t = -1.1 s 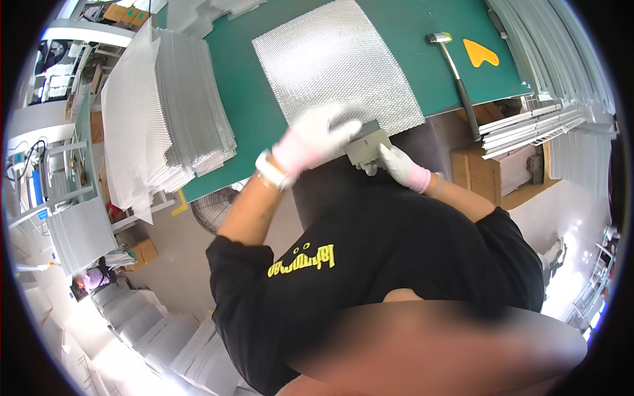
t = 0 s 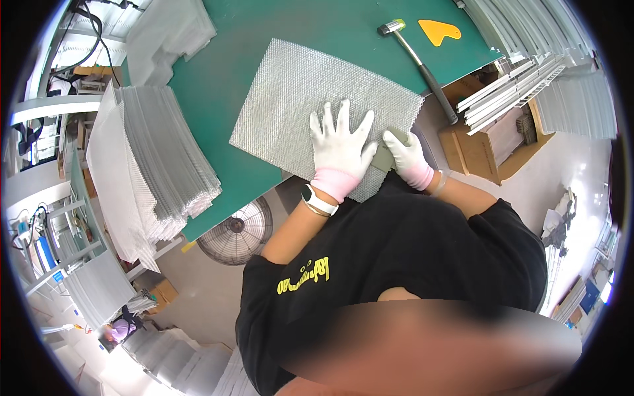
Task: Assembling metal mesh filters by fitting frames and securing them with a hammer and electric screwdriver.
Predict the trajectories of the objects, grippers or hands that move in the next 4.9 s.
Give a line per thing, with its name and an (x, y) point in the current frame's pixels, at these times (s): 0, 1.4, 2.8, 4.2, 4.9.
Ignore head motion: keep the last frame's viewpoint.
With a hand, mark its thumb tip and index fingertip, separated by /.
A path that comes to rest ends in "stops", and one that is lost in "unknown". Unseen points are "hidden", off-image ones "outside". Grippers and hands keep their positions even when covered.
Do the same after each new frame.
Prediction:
silver metal mesh sheet: (322, 107) (300, 73) (300, 73) (288, 59) (283, 53)
gray-green plastic latch: (390, 147) (346, 143) stops
long bendable metal frame strip: hidden hidden (394, 217) (382, 89) (379, 89)
left hand: (372, 143)/(369, 112) (398, 171)/(403, 162) (192, 293)/(218, 256) (353, 71)/(357, 65) (348, 62)/(344, 53)
right hand: (384, 135)/(381, 138) (452, 127)/(442, 114) (569, 106)/(558, 90) (394, 112)/(383, 82) (391, 118)/(383, 90)

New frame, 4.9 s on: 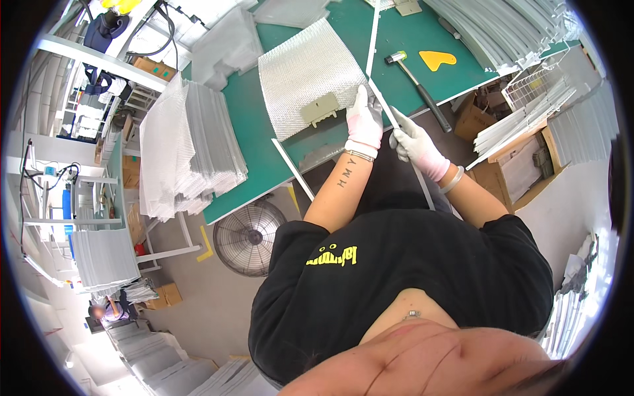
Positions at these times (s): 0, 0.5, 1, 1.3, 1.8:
silver metal mesh sheet: (312, 77) (314, 78) (324, 77) (310, 81) (307, 56)
long bendable metal frame strip: (386, 109) (387, 113) (402, 116) (395, 115) (412, 125)
left hand: (361, 87)/(359, 81) (363, 87)/(366, 86) (382, 123)/(387, 112) (269, 132)/(281, 119) (289, 146)/(261, 125)
right hand: (395, 132)/(390, 111) (395, 138)/(393, 116) (368, 88)/(370, 80) (368, 90)/(368, 88) (389, 91)/(381, 81)

